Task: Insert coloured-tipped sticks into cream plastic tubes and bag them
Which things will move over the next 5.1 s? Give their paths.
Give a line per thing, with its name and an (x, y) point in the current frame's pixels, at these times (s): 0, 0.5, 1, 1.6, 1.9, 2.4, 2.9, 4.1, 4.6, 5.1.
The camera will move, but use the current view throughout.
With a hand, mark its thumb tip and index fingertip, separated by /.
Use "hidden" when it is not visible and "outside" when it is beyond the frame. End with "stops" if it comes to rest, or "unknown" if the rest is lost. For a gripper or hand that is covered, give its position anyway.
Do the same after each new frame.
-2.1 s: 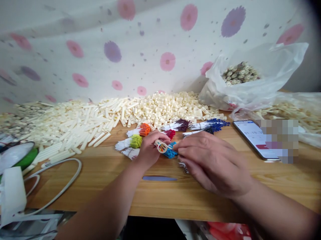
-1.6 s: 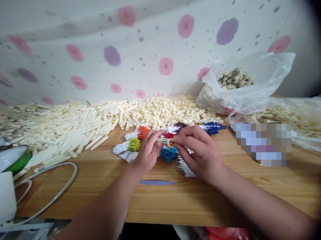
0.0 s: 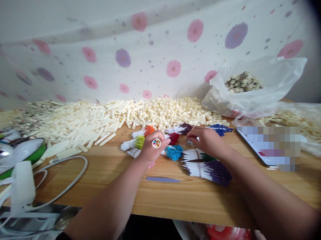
cream plastic tube: (156, 143) (156, 142) (204, 164) (205, 173) (221, 156) (213, 147) (211, 147) (211, 151) (219, 150) (218, 147)
purple-tipped white stick: hidden hidden hidden hidden (242, 163) (238, 150) (247, 144) (262, 158) (239, 153) (234, 149)
left hand: (169, 140)/(162, 146) (169, 138)/(163, 145) (217, 174)/(215, 177) (217, 177)/(214, 179) (235, 169)/(228, 170) (232, 156)/(230, 162) (223, 146)/(223, 145) (226, 158)/(217, 148) (221, 153)/(218, 146) (225, 153)/(215, 146)
right hand: (190, 137)/(188, 139) (213, 136)/(210, 138) (224, 171)/(220, 171) (243, 160)/(235, 160) (254, 162)/(251, 166) (251, 153)/(242, 144) (260, 143)/(259, 144) (277, 166)/(275, 169) (250, 154)/(241, 157) (243, 151)/(240, 155)

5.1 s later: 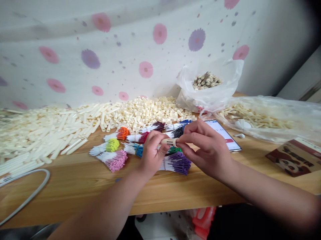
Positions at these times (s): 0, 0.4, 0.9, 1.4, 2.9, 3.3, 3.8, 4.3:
cream plastic tube: (170, 142) (168, 139) (155, 133) (164, 140) (163, 147) (165, 151) (171, 144) (170, 139)
green-tipped white stick: hidden hidden hidden hidden (198, 159) (178, 155) (177, 146) hidden
left hand: (171, 147)/(170, 141) (168, 142)/(166, 138) (166, 136)/(163, 142) (173, 144)/(169, 149) (173, 144)/(172, 147) (174, 147)/(172, 151) (167, 148)/(173, 133) (165, 141)/(168, 136)
right hand: (181, 143)/(179, 147) (180, 139)/(174, 141) (180, 145)/(179, 146) (180, 143)/(181, 145) (215, 164)/(211, 168) (191, 163)/(181, 170) (182, 145)/(181, 149) (187, 133)/(179, 134)

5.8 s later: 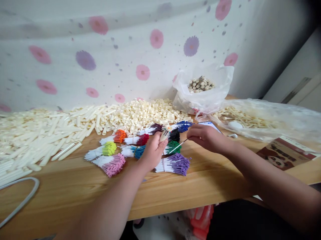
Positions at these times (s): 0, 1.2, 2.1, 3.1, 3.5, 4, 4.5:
cream plastic tube: (164, 135) (161, 147) (167, 144) (157, 130) (159, 133) (159, 133) (155, 137)
black-tipped white stick: (180, 145) (198, 153) (173, 145) hidden hidden hidden hidden
blue-tipped white stick: hidden hidden hidden hidden hidden (184, 126) (176, 141)
left hand: (169, 141)/(169, 142) (169, 145)/(170, 143) (165, 147)/(172, 138) (160, 134)/(158, 138) (162, 136)/(160, 140) (163, 136)/(160, 139) (166, 138)/(165, 141)
right hand: (190, 136)/(188, 140) (215, 164)/(203, 167) (183, 146)/(176, 148) (187, 127)/(183, 127) (184, 131)/(183, 131) (189, 125)/(190, 126) (185, 133)/(186, 134)

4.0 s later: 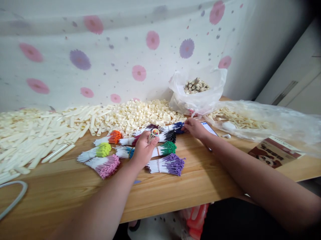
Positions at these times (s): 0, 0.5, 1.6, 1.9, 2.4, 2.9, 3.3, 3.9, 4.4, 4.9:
cream plastic tube: (154, 134) (150, 138) (152, 146) (152, 147) (154, 147) (154, 148) (156, 148) (156, 139) (157, 137) (160, 139)
blue-tipped white stick: (180, 127) (171, 142) (191, 142) (166, 158) (163, 157) (160, 155) (158, 151) hidden hidden hidden
left hand: (157, 136)/(154, 140) (160, 139)/(160, 141) (160, 141)/(159, 143) (158, 143)/(160, 144) (158, 144)/(162, 143) (160, 143)/(162, 143) (160, 143)/(160, 144) (155, 144)/(156, 135) (157, 141)/(156, 134) (160, 144)/(162, 141)
right hand: (185, 126)/(185, 127) (180, 134)/(180, 135) (208, 150)/(203, 144) (183, 172)/(174, 174) (178, 173)/(170, 176) (172, 167)/(165, 169) (164, 152)/(162, 155) (168, 142)/(161, 141) (169, 140)/(161, 140) (169, 145)/(161, 143)

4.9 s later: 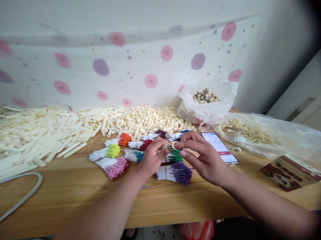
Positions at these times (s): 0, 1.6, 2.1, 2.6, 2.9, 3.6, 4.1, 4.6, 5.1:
cream plastic tube: (172, 145) (161, 147) (161, 148) (162, 148) (162, 149) (164, 149) (161, 146) (160, 145) (157, 143)
left hand: (171, 150)/(172, 147) (172, 149)/(168, 155) (171, 149)/(167, 155) (171, 150)/(167, 156) (171, 150)/(167, 156) (173, 151)/(169, 156) (178, 152)/(177, 155) (172, 148)/(173, 148) (171, 148)/(170, 150)
right hand: (181, 152)/(174, 149) (221, 129)/(224, 126) (226, 130)/(229, 128) (222, 128)/(226, 126) (221, 128)/(223, 126) (222, 126)/(223, 124) (171, 143)/(168, 136) (161, 144)/(162, 135) (177, 135)/(181, 133)

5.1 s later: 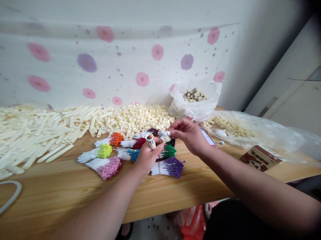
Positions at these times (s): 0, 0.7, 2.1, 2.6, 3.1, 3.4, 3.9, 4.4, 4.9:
cream plastic tube: (150, 140) (157, 145) (151, 141) (152, 143) (158, 148) (161, 151) (160, 149) stops
small cream plastic insert: (167, 139) (171, 143) (165, 139) (168, 142) (171, 146) (171, 147) (171, 146) (170, 146) (171, 149)
left hand: (165, 144)/(163, 146) (168, 148)/(165, 152) (164, 144)/(162, 149) (167, 146)/(164, 151) (170, 150)/(165, 155) (167, 150)/(165, 155) (168, 150)/(164, 156) (168, 150)/(162, 156) (170, 151)/(166, 157)
right hand: (170, 132)/(173, 129) (176, 142)/(175, 144) unknown

